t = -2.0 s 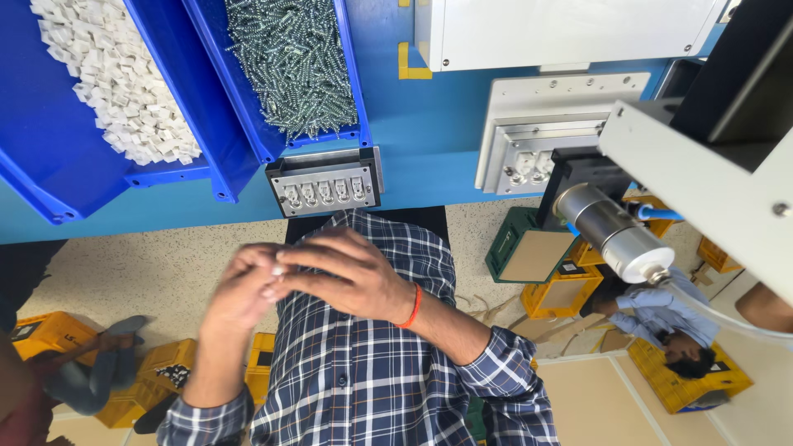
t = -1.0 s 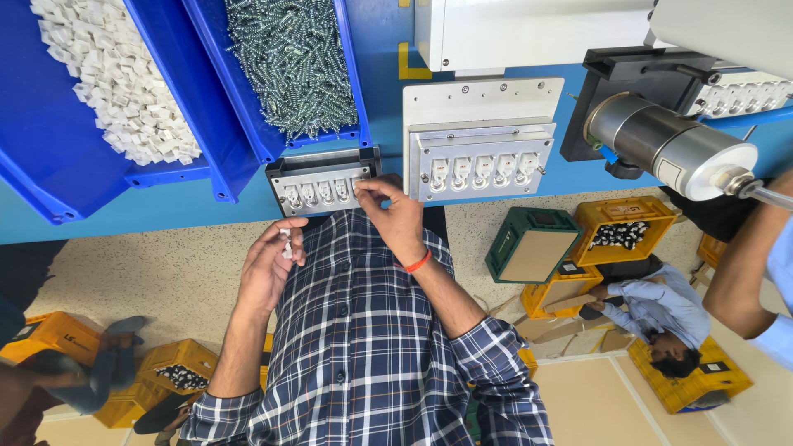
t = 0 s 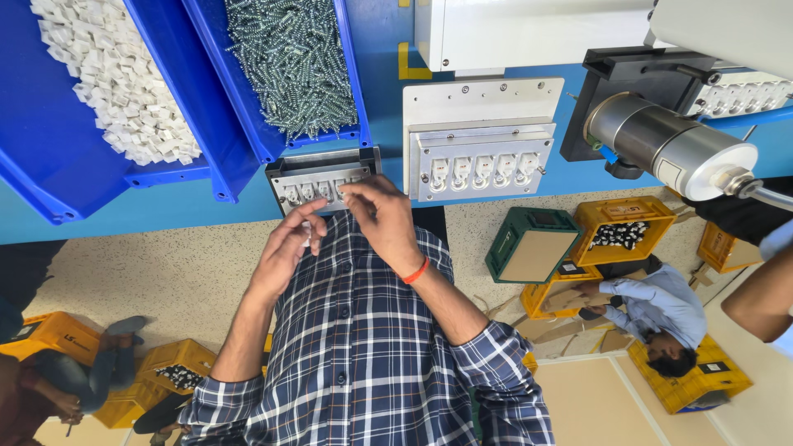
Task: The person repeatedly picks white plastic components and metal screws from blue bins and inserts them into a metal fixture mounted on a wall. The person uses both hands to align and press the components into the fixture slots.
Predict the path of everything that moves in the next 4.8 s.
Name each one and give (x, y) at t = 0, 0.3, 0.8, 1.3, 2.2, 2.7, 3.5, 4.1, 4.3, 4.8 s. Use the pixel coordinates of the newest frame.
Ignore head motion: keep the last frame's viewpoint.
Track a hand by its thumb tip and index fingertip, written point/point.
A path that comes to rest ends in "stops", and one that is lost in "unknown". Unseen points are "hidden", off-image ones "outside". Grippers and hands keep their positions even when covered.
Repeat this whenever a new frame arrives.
handful of white plastic pieces: (306, 233) (291, 230) (290, 224) (283, 221) (289, 223) (275, 226) (274, 225) (268, 225) (264, 235) (256, 238)
left hand: (309, 229)/(326, 202) (291, 223)/(300, 217) (282, 223)/(290, 217) (274, 221)/(284, 213) (298, 223)/(299, 215) (272, 216)/(280, 206) (282, 228)/(282, 215) (271, 228)/(278, 210) (259, 225)/(266, 216) (247, 240)/(255, 217)
right hand: (348, 200)/(342, 189) (342, 196)/(337, 188) (339, 191)/(338, 186) (340, 191)/(338, 186) (309, 232)/(298, 216) (326, 196)/(320, 188) (325, 187)/(320, 187) (309, 204)/(304, 196) (306, 199)/(304, 194) (297, 206)/(293, 190)

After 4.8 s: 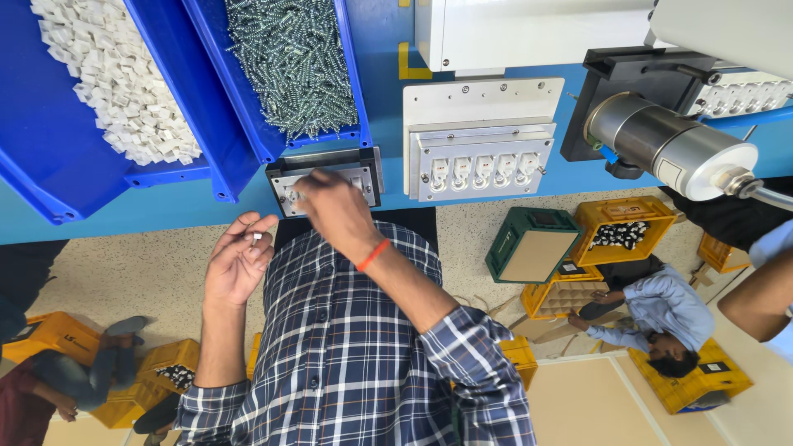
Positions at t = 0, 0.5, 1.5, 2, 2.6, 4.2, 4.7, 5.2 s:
metal five-slot fixture plate: (323, 191) (323, 191) (323, 191) (323, 191) (323, 191) (323, 191) (545, 199) hidden
left hand: (247, 239)/(255, 216) (267, 246)/(270, 201) (236, 220)/(236, 214) (293, 207)/(277, 187) (288, 228)/(275, 200) outside (416, 233)/(401, 192) (482, 167)/(495, 136)
right hand: (297, 205)/(292, 189) (281, 252)/(270, 240) (290, 198)/(288, 196) (290, 195)/(288, 193) (330, 214)/(327, 190) (321, 195)/(302, 165) (534, 201)/(550, 176) (728, 113)/(757, 88)

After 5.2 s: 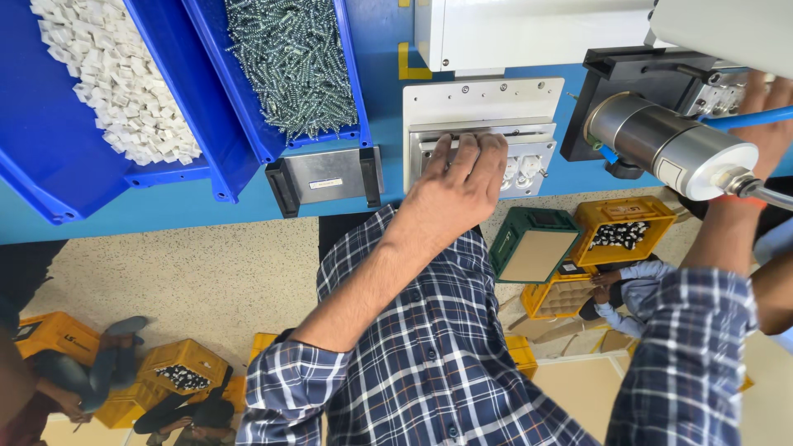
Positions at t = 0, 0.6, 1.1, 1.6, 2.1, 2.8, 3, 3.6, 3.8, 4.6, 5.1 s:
metal five-slot fixture plate: (486, 171) (361, 238) (318, 207) (325, 192) stops
metal five-slot fixture plate: (734, 95) (554, 204) (478, 186) (481, 178) stops
handful of metal screws: hidden hidden hidden hidden hidden (292, 81) (285, 79) (283, 99) (293, 130) (321, 220) (328, 223)
left hand: (477, 166)/(490, 134) (361, 246)/(353, 212) (323, 233)/(312, 183) (332, 216)/(327, 166) (362, 228)/(354, 209) (293, 85)/(291, 72) (283, 78)/(277, 66) (281, 97)/(278, 80) (289, 124)/(285, 104) (316, 210)/(314, 203) (324, 224)/(325, 220)
right hand: (723, 112)/(751, 88) (550, 221)/(577, 175) (458, 208)/(460, 137) (535, 198)/(606, 142) (677, 112)/(712, 94) (554, 211)/(556, 201) (528, 221)/(529, 213) (376, 228)/(379, 211) (357, 226)/(361, 209) (337, 250)/(332, 241) (348, 229)/(353, 221)

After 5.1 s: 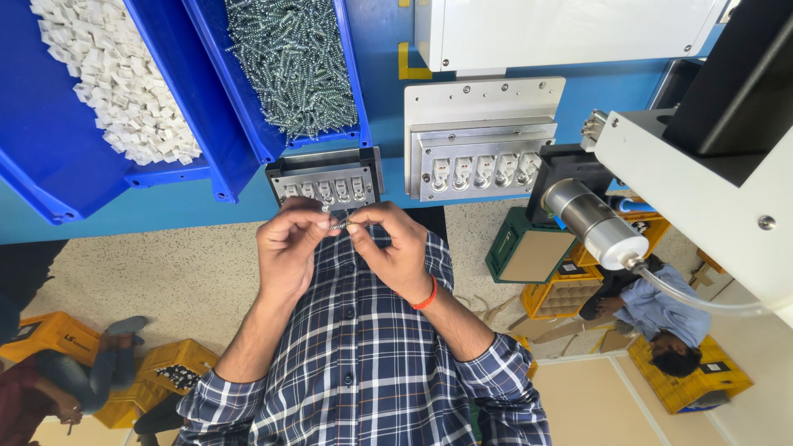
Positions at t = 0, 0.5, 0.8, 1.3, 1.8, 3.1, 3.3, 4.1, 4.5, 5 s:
handful of metal screws: (330, 221) (330, 231) (333, 232) (329, 228) (296, 224) (295, 215) (285, 212) (306, 226) (286, 231) (292, 228)
left hand: (325, 222)/(326, 218) (323, 230)/(324, 222) (327, 234)/(328, 227) (320, 231)/(322, 225) (290, 221)/(290, 216) (289, 215)/(289, 213) (285, 216)/(278, 212) (303, 236)/(309, 215) (286, 236)/(293, 223) (294, 234)/(293, 219)
right hand: (349, 227)/(355, 218) (342, 247)/(347, 237) (346, 255)/(345, 243) (341, 258)/(343, 247) (364, 221)/(360, 212) (345, 217)/(343, 206) (350, 207)/(347, 196) (325, 226)/(320, 219) (335, 211)/(329, 203) (338, 198)/(338, 193)

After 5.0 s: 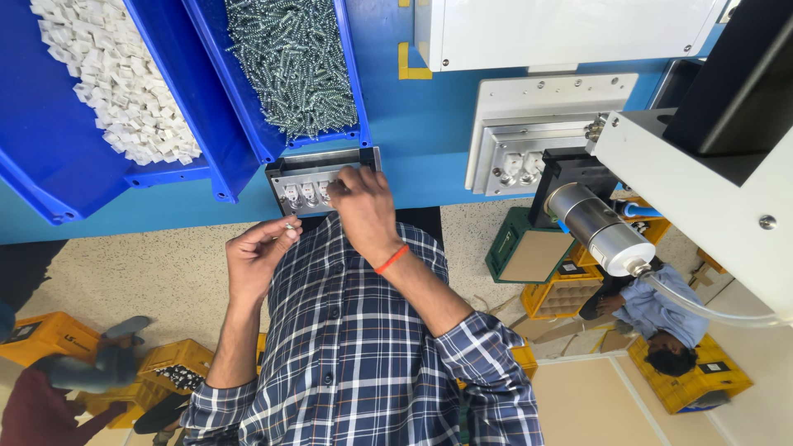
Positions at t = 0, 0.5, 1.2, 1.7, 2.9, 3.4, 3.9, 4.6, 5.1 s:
handful of metal screws: (291, 228) (295, 231) (287, 231) (276, 226) hidden (260, 226) (287, 221) hidden hidden
left hand: (293, 234)/(292, 219) (295, 235)/(294, 223) (282, 230)/(284, 219) (276, 233)/(272, 219) (296, 242)/(288, 232) (259, 225)/(254, 215) (289, 231)/(280, 211) (179, 152)/(157, 130) (99, 78)/(102, 80)
right hand: (337, 198)/(337, 193) (300, 223)/(296, 212) (306, 235)/(306, 226) (330, 207)/(328, 200) (304, 246)/(293, 235) (312, 214)/(308, 204) (296, 235)/(289, 224) (286, 207)/(289, 191) (337, 235)/(357, 233)

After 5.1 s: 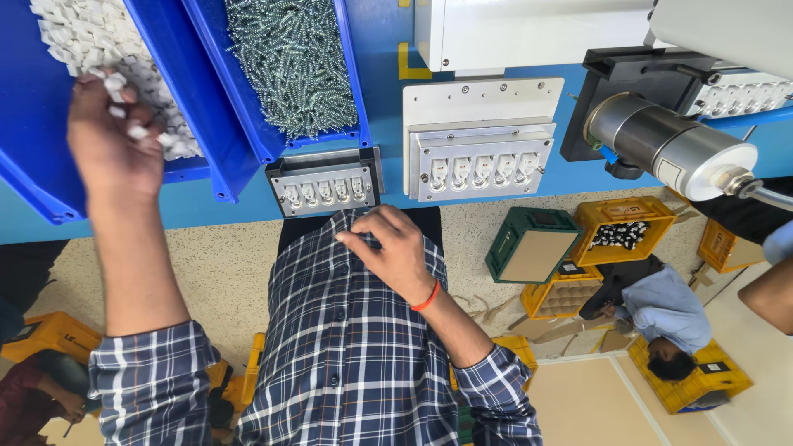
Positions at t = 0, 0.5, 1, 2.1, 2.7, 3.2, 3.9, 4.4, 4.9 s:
handful of white plastic pieces: (124, 105) (167, 190) (264, 233) (290, 231) (301, 224) (306, 220) (297, 224) (289, 223) (281, 223)
left hand: (108, 80)/(112, 82) (156, 190)/(168, 197) (253, 235)/(265, 232) (300, 236)/(300, 228) (307, 229)/(308, 220) (303, 216)/(319, 209) (295, 223)/(304, 219) (297, 226)/(309, 219) (277, 221)/(291, 213)
right hand: (339, 237)/(359, 235) (295, 263)/(301, 239) (282, 259)/(273, 242) (358, 195)/(358, 186) (343, 214)/(342, 199) (348, 199)/(343, 189) (333, 196)/(331, 187) (313, 232)/(305, 223) (326, 199)/(324, 191)

